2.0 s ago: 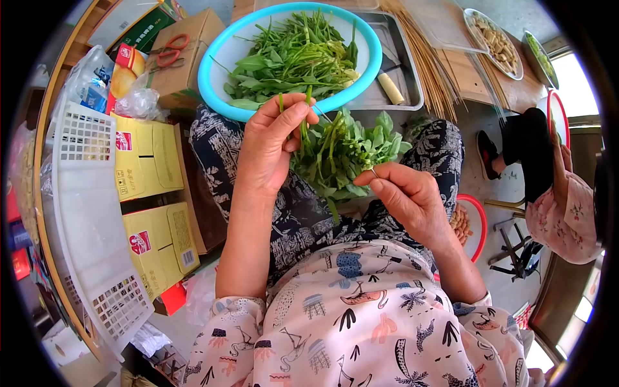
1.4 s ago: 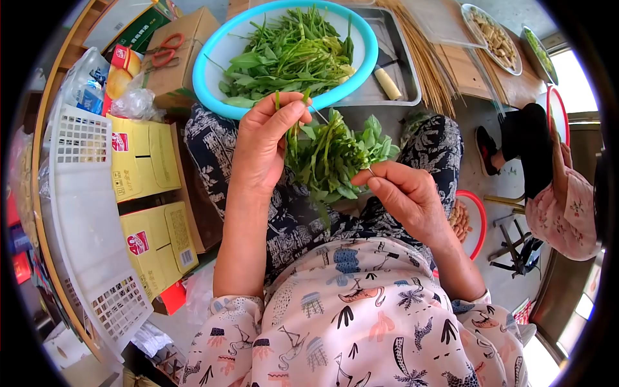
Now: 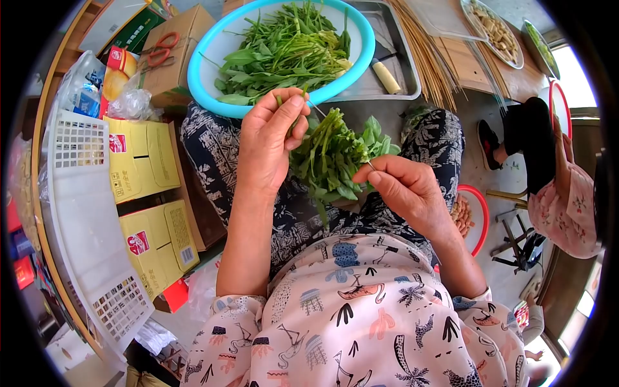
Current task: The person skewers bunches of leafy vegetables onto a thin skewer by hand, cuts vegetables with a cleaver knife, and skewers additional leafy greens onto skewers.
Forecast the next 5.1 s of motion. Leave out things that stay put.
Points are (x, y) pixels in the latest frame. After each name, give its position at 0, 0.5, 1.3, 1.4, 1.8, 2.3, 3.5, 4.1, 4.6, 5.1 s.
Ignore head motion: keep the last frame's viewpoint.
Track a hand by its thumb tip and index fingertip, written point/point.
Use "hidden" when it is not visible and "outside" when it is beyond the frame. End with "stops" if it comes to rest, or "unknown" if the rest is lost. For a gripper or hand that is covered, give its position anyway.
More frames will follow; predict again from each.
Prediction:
leafy green sprigs: (290, 126) (290, 127) (290, 128) (290, 128) (291, 129) (295, 129) (286, 146) (300, 135) stops

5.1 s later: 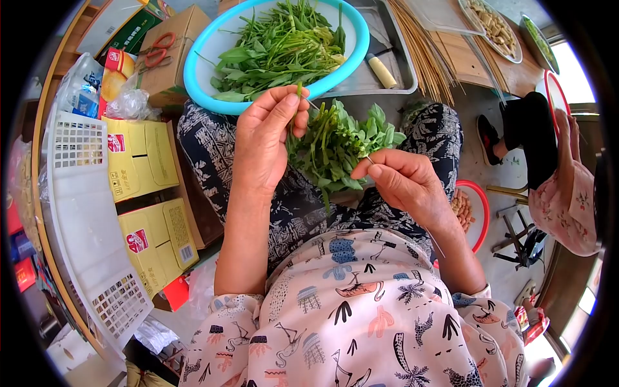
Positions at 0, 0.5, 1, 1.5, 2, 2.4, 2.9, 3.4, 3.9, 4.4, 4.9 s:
thin metal skewer with leafy greens: (342, 145) (341, 146) (340, 146) (334, 148) (340, 142) (343, 137) (338, 158) (354, 127) (308, 173) (309, 192) (301, 198)
leafy green sprigs: (291, 131) (289, 133) (287, 135) (278, 139) hidden hidden hidden hidden hidden hidden hidden
left hand: (293, 96)/(303, 92) (294, 96)/(305, 92) (295, 100)/(304, 97) (289, 101)/(299, 97) (333, 118)/(344, 97) (368, 99)/(375, 85) (374, 131)/(377, 101) (362, 72)/(369, 43) (325, 120)/(329, 86) (334, 151)/(341, 105) (312, 142)/(321, 118)
right hand: (373, 168)/(359, 179) (372, 167)/(359, 178) (372, 165)/(358, 178) (370, 167)/(355, 180) (396, 153)/(371, 170) (428, 144)/(400, 153) (420, 149)/(394, 165) (445, 86)/(402, 115) (425, 149)/(382, 176) (413, 172)/(379, 196) (405, 167)/(373, 197)

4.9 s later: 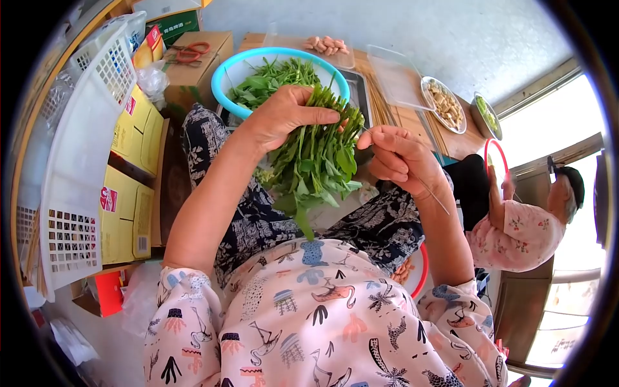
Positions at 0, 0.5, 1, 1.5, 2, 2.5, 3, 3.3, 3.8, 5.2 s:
thin metal skewer with leafy greens: (319, 150) (317, 143) (330, 139) (331, 137) (318, 136) (321, 139) (320, 137) (318, 137) (321, 135) (353, 139)
right hand: (380, 132)/(365, 145) (375, 130)/(359, 142) (377, 133)/(365, 141) (377, 134)/(364, 138) (365, 131)/(353, 137) (366, 130)/(354, 136) (368, 128)/(355, 133) (364, 128)/(352, 134) (368, 128)/(355, 133) (387, 153)/(377, 160)

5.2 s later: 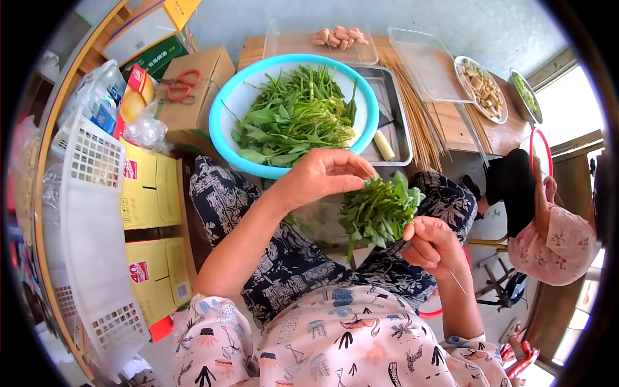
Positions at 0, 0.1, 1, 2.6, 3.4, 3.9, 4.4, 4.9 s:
thin metal skewer with leafy greens: (381, 207) (390, 210) hidden (400, 217) (387, 199) (375, 193) (377, 196) (378, 199)
small handful of leafy green stems: hidden hidden hidden (290, 116) (313, 191) (326, 200) (327, 198) (323, 203)
left hand: (362, 186)/(373, 174) (335, 162)/(342, 156) (292, 108)/(287, 101) (299, 116)/(293, 112) (323, 127)/(324, 124) (336, 137)/(337, 133) (335, 134)/(337, 130) (338, 140)/(342, 137)

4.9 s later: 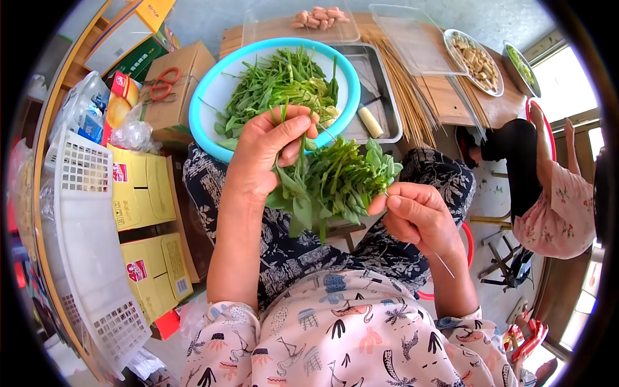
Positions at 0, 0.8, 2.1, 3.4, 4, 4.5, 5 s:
thin metal skewer with leafy greens: (355, 178) (361, 185) (364, 138) (367, 152) (367, 180) (357, 186) (359, 187)
small handful of leafy green stems: (295, 187) (295, 194) (319, 223) (322, 208) (314, 196) stops
left hand: (305, 119)/(310, 116) (318, 133)/(322, 132) (357, 172)/(362, 185) (331, 155)/(331, 148) (314, 133)/(316, 129) stops
right hand: (393, 196)/(374, 210) (406, 201)/(388, 215) (369, 169)/(363, 159) (393, 170)/(376, 175) (387, 208)/(371, 215) (384, 209)/(369, 216) unknown

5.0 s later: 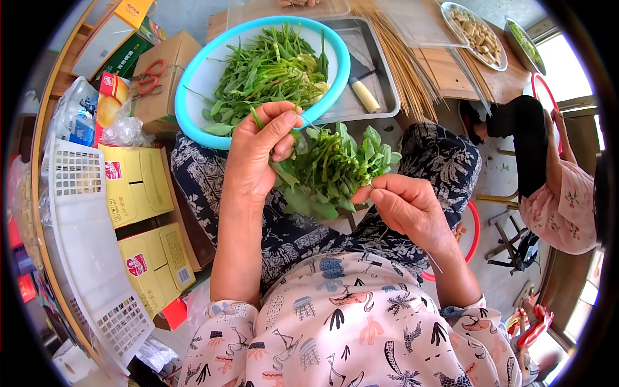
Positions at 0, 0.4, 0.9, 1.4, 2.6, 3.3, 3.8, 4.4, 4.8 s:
thin metal skewer with leafy greens: (345, 166) (347, 167) (350, 170) (358, 121) (355, 115) (352, 166) (349, 170) (351, 169) (354, 166)
small handful of leafy green stems: (294, 182) (289, 185) (295, 190) (321, 196) (330, 196) (291, 178) stops
left hand: (290, 114)/(291, 109) (288, 116)/(290, 111) (308, 137)/(310, 131) (355, 164)/(345, 162) (350, 154)/(350, 147) (299, 120)/(302, 116) stops

